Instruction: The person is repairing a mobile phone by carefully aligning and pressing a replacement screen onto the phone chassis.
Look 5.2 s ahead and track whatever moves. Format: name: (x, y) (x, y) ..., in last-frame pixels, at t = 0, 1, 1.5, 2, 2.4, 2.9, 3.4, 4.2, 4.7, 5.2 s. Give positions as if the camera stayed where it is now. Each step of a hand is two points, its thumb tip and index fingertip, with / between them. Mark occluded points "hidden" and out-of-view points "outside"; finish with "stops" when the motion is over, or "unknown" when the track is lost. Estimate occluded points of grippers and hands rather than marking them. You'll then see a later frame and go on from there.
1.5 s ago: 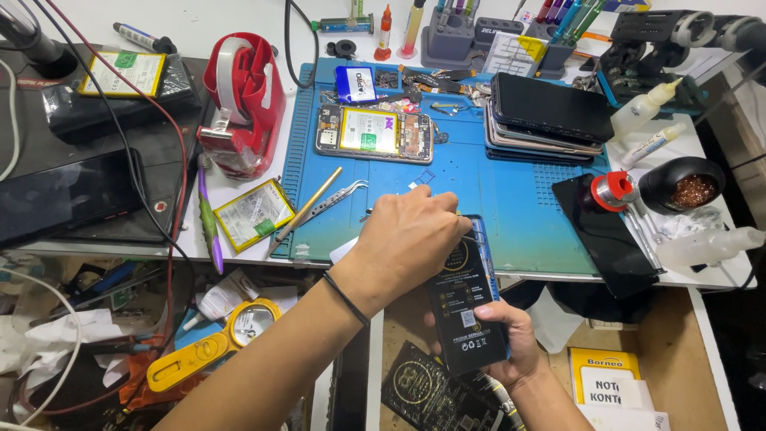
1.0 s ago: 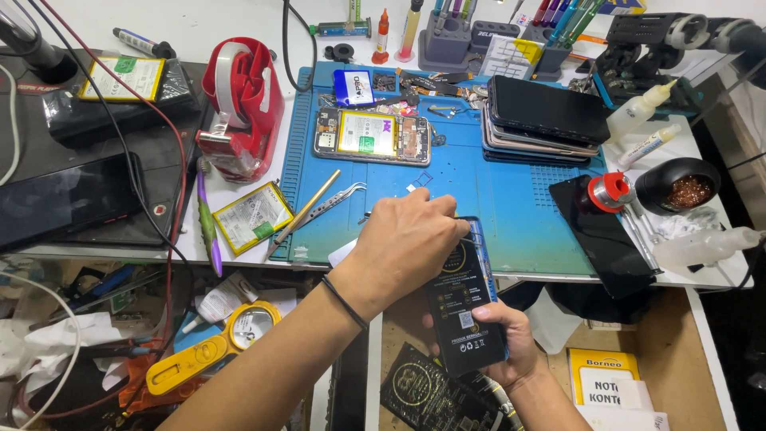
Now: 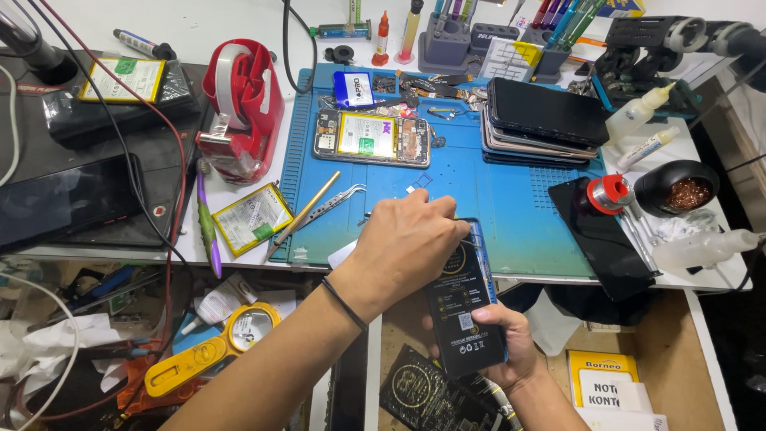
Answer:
left hand: (444, 229)/(442, 243) (428, 232)/(433, 244) (433, 227)/(439, 243) (436, 225)/(441, 245) (435, 227)/(439, 246) (451, 235)/(444, 248) (448, 232)/(445, 247) (450, 248)/(445, 259) (452, 248)/(446, 257) (445, 223)/(442, 241)

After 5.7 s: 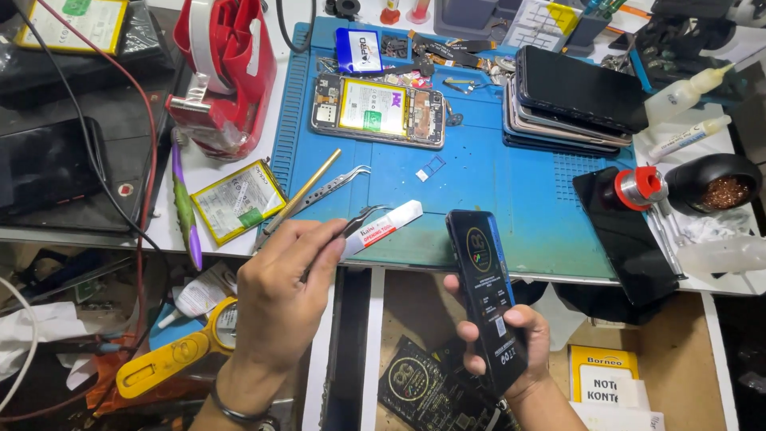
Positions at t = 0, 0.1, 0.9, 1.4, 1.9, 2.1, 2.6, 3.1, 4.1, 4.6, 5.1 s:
blue phone with black replacement screen: (487, 299) (488, 301) (483, 311) (468, 318) (473, 331) (478, 327) (501, 324) (500, 310) (496, 317) (515, 319) (529, 306)
left hand: (339, 241)/(342, 221) (335, 241)/(337, 218) (389, 288)/(385, 246) (475, 402)/(432, 302) outside/(457, 321) (494, 422)/(469, 324) (494, 330)/(495, 302) (523, 424)/(489, 315) (525, 384)/(481, 290) (539, 397)/(508, 299) (506, 344)/(502, 292)
right hand: (507, 316)/(454, 275) (508, 316)/(456, 275) (495, 347)/(451, 289) (462, 345)/(451, 301) (466, 363)/(449, 305) (469, 358)/(453, 307) (485, 355)/(471, 293) (487, 348)/(484, 287) (522, 332)/(486, 264) (508, 340)/(480, 272) (512, 336)/(545, 242)

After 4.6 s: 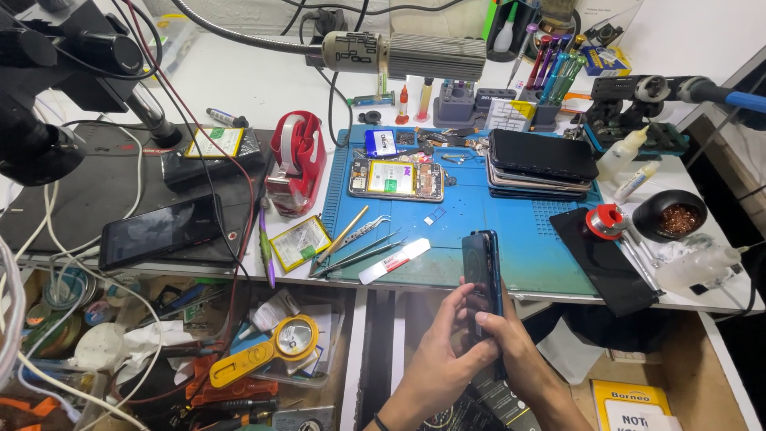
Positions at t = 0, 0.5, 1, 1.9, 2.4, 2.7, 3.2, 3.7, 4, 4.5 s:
blue phone with black replacement screen: (485, 299) (494, 289) (506, 275) (509, 281) (504, 281) (500, 282) (502, 282) (509, 282) (525, 275) (528, 278)
left hand: (496, 341)/(479, 286) (467, 300)/(466, 272) (482, 282)/(482, 270) (468, 276)/(456, 300) (467, 273)/(455, 297) (475, 275)/(465, 287) (482, 277)/(457, 291) (475, 271)/(466, 288) (438, 253)/(425, 269) (420, 261)/(417, 282)
right hand: (480, 313)/(465, 276) (480, 306)/(504, 247) (478, 308)/(513, 253) (486, 320)/(514, 258) (482, 319)/(508, 258) (481, 322)/(504, 259) (477, 318)/(507, 260) (486, 317)/(516, 258) (502, 307)/(536, 252) (511, 299)/(548, 246)

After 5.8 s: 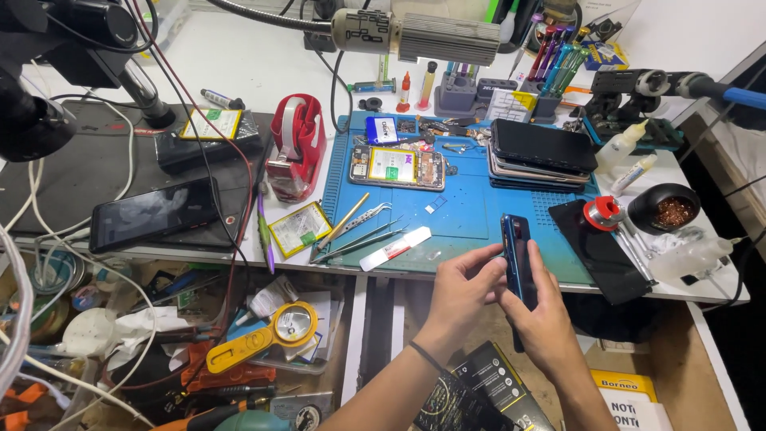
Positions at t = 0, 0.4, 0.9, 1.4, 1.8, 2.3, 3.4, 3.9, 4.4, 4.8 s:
left hand: (502, 260)/(506, 244) (501, 265)/(508, 248) (500, 262)/(504, 251) (498, 256)/(507, 262) (497, 254)/(505, 260) (496, 252)/(502, 252) (499, 248)/(500, 245) (436, 268)/(428, 269) (432, 275)/(423, 276) (429, 281)/(420, 283)

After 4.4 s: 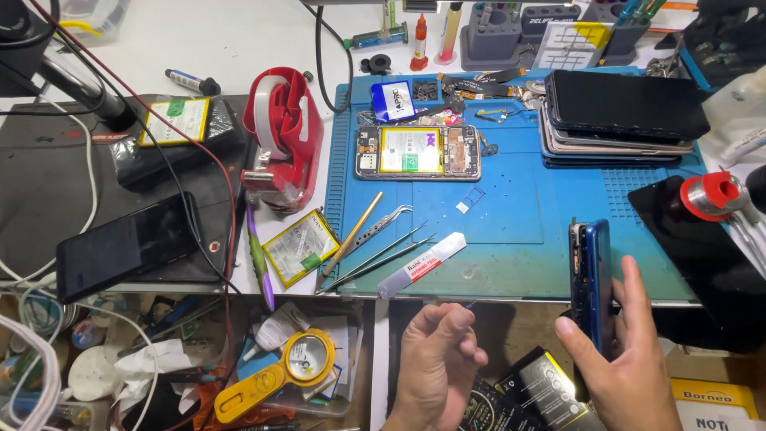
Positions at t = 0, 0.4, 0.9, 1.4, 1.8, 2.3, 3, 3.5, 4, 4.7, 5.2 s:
tiny blue side button: (469, 306) (465, 304) (472, 306) (481, 310) (478, 317) (479, 326) (472, 321) (470, 321) (470, 333) (480, 330) (512, 337)
left hand: (470, 312)/(458, 312) (465, 310)/(454, 312) (469, 312)/(458, 317) (472, 312)/(460, 323) (469, 321)/(462, 334) (469, 331)/(465, 339) (454, 324)/(462, 328) (452, 324)/(462, 324) (453, 333)/(463, 327) (467, 339)/(467, 333) (518, 355)/(489, 296)

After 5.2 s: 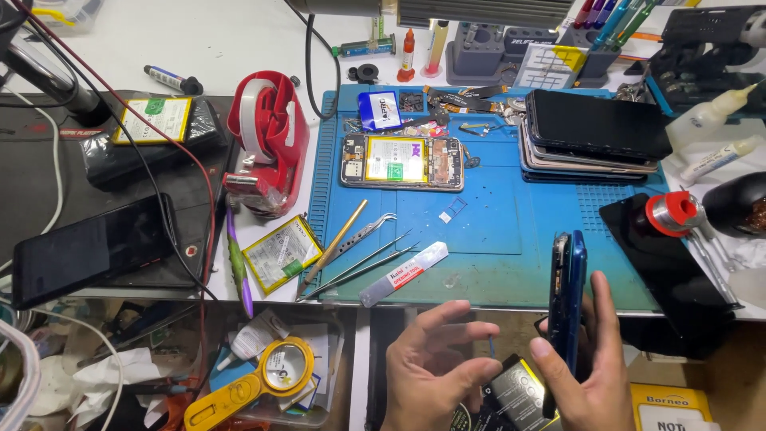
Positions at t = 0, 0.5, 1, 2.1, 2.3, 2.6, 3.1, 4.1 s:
blue phone with black replacement screen: (565, 316) (561, 316) (561, 319) (551, 322) (540, 326) (522, 333) (507, 336) (499, 339)
tiny blue side button: (492, 347) (488, 340) (468, 329) (467, 326) (468, 326) (470, 324) (475, 322) hidden
left hand: (498, 364)/(470, 306) (497, 360)/(447, 283) (459, 331)/(470, 324) (469, 337)/(473, 315) (477, 339)/(473, 307) (478, 335)/(472, 327) (478, 331)/(478, 320) (472, 335)/(467, 312)
right hand: (540, 342)/(599, 275) (533, 341)/(592, 276) (536, 343)/(592, 278) (527, 346)/(582, 279) (517, 350)/(570, 281) (502, 359)/(551, 287) (488, 368)/(536, 293) (473, 371)/(528, 295)

